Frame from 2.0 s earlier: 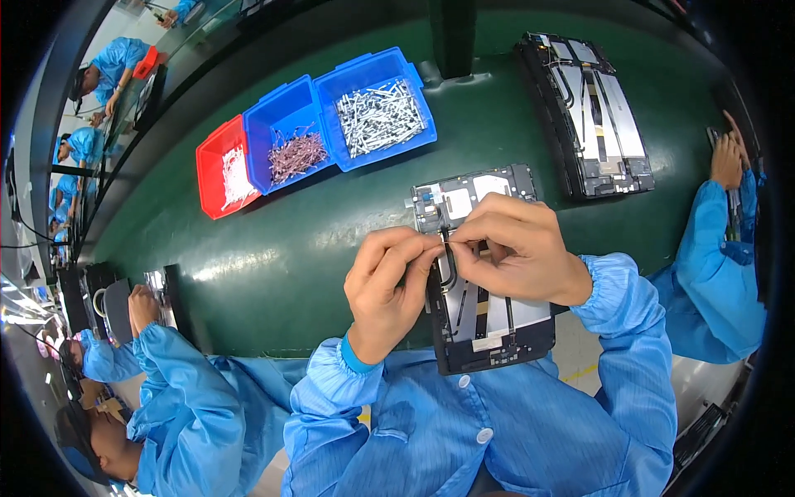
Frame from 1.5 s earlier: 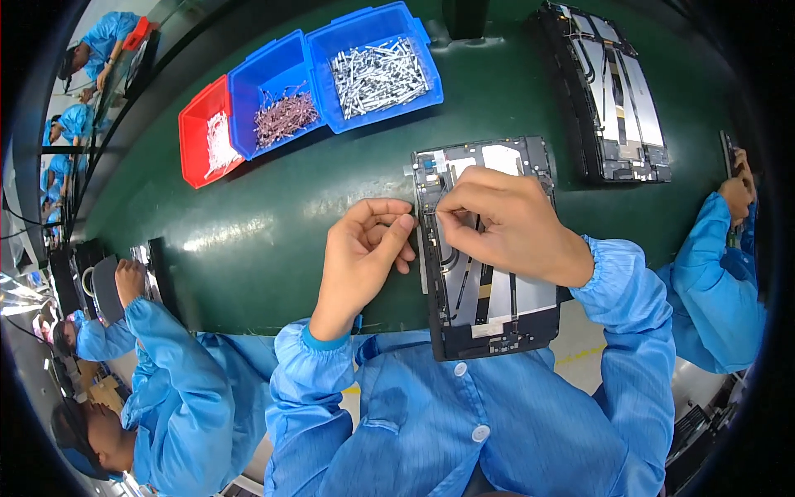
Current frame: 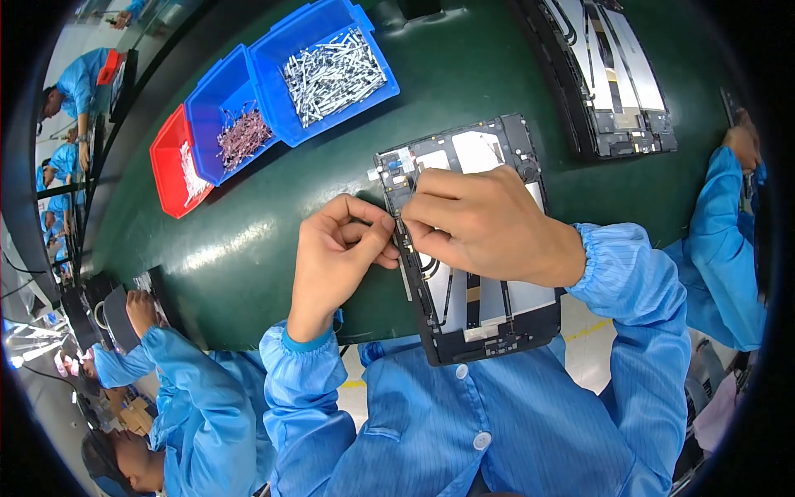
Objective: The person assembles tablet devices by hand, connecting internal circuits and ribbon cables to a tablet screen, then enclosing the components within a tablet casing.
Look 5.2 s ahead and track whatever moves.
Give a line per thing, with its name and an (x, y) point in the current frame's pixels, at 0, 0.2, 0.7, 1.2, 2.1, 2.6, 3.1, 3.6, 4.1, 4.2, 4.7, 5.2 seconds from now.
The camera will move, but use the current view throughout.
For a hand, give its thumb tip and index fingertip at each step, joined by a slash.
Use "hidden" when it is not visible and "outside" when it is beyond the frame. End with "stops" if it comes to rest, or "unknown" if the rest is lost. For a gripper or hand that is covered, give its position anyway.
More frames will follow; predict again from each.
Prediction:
open tablet assembly with ribbon cables: (470, 242) (470, 242) (470, 242) (470, 242) (470, 242) (470, 242) (470, 242) (470, 242) (477, 244) (479, 245) (486, 257) (440, 74)
stack of open tablet assemblies: (599, 75) (599, 75) (599, 75) (599, 75) (599, 75) (599, 75) (599, 75) (599, 75) (599, 75) (599, 75) (602, 48) outside
small white button strip: hidden hidden hidden hidden (339, 142) (380, 183) (408, 129) (483, 45) (554, 116) (551, 130) (549, 33) outside
left hand: (387, 223)/(384, 222) (390, 225)/(386, 222) (394, 223)/(389, 217) (407, 213)/(396, 207) (353, 172)/(354, 167) (365, 183)/(370, 182) (206, 175)/(213, 171) (274, 183)/(274, 175) (417, 267)/(389, 221) (431, 252)/(413, 216) (475, 264)/(489, 243) (479, 175)/(472, 159)
right hand: (425, 225)/(428, 221) (428, 225)/(429, 221) (430, 221)/(440, 215) (425, 151)/(433, 143) (342, 111)/(350, 114) (390, 186)/(393, 179) (422, 143)/(418, 134) (490, 54)/(491, 54) (558, 119)/(550, 110) (557, 140)/(551, 131) (677, 143)/(662, 128) outside

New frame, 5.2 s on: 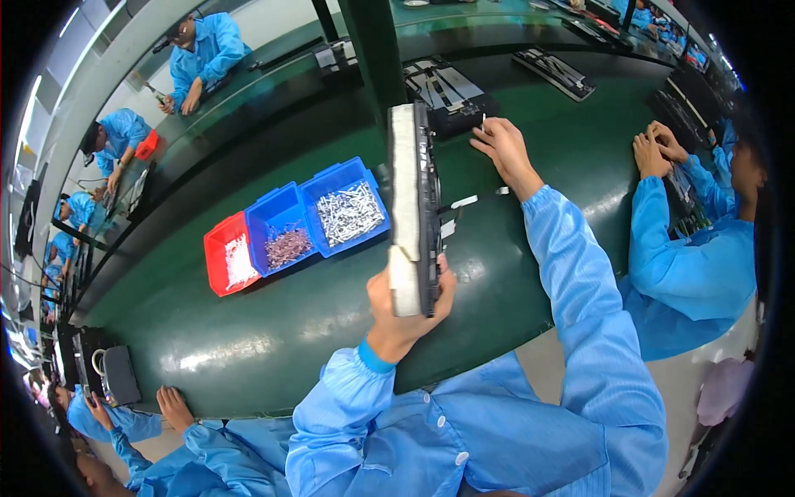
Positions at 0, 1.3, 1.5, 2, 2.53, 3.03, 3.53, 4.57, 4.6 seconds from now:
open tablet assembly with ribbon cables: (416, 211) (409, 210) (409, 211) (418, 213) (408, 207) (424, 207) (422, 207) (437, 207) (437, 207)
stack of open tablet assemblies: (447, 93) (297, 142) stops
small white button strip: (483, 121) (453, 246) (453, 247) (458, 252) (448, 246) (465, 250) (459, 247) (472, 253) (472, 254)
left hand: (442, 269)/(436, 258) (442, 262)/(428, 241) (442, 262)/(429, 242) (448, 267)/(433, 247) (439, 255)/(428, 241) (440, 258)/(436, 244) (449, 263)/(441, 237) (453, 257)/(418, 209) (454, 258)/(418, 209)
right hand: (490, 121)/(485, 120) (461, 251)/(465, 250) (462, 253)/(468, 253) (467, 258)/(476, 256) (455, 228)/(449, 225) (468, 234)/(464, 223) (463, 281)/(456, 224) (477, 246)/(471, 214) (476, 252)/(470, 215)

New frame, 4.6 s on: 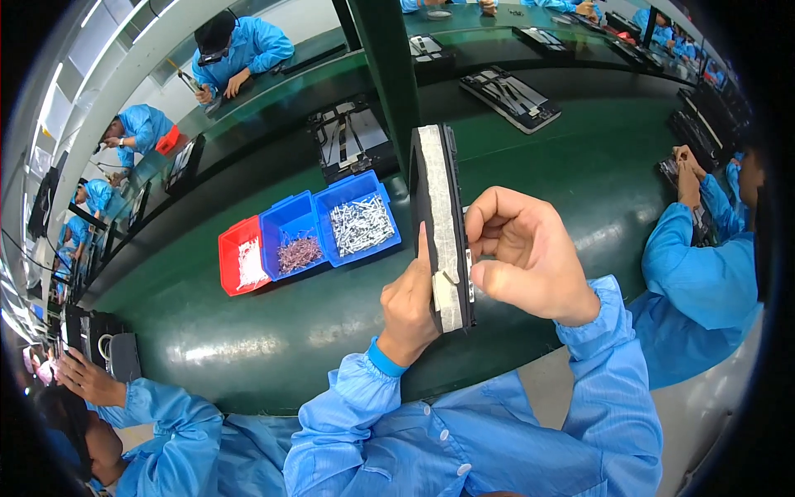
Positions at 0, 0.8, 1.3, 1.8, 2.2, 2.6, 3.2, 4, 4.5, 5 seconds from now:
open tablet assembly with ribbon cables: (443, 227) (485, 265) (537, 210) stops
open tablet assembly with ribbon cables: (509, 99) (509, 99) (509, 99) (494, 92) (504, 124) (533, 279) (450, 325) stops
left hand: (458, 276)/(425, 228) (475, 275)/(478, 263) (439, 313)/(427, 285) (388, 311)/(387, 299) (298, 254)/(290, 245) (298, 235)/(294, 233) (293, 251)/(292, 248) (405, 320)/(405, 307) (400, 328)/(398, 316) (392, 306)/(389, 295)
right hand: (473, 272)/(471, 237) (547, 249)/(534, 230) (587, 165)/(589, 157) (513, 92)/(515, 96) (557, 113)/(554, 121) (606, 305)/(604, 270) (501, 390)/(490, 385) (465, 300)/(473, 261) (417, 329)/(417, 320) (418, 304)/(419, 299)

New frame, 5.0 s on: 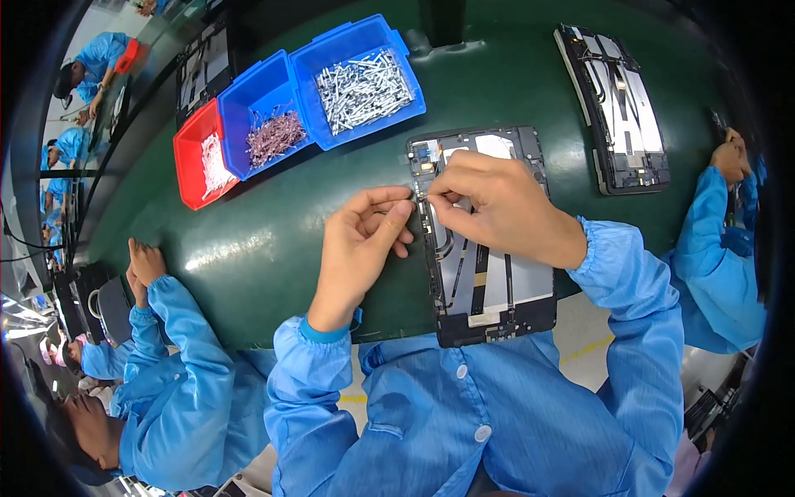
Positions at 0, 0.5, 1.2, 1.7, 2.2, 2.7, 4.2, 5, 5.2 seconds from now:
open tablet assembly with ribbon cables: (484, 239) (484, 239) (484, 239) (484, 239) (484, 239) (484, 239) (484, 239) (502, 237) (507, 241)
small white button strip: hidden hidden hidden hidden hidden hidden (433, 146) (532, 196) (541, 191)
left hand: (406, 205)/(400, 186) (412, 204)/(409, 205) (410, 203)/(407, 204) (409, 204)/(406, 205) (417, 198)/(409, 191) (420, 190)/(412, 188) (233, 158)/(242, 155) (472, 239)/(440, 202) (492, 221)/(476, 210)
right hand: (444, 206)/(445, 199) (443, 211)/(454, 205) (441, 209)/(451, 202) (442, 209)/(452, 202) (457, 200)/(462, 192) (389, 86)/(385, 83) (443, 148)/(444, 140) (537, 196)/(540, 197) (550, 188)/(552, 188)

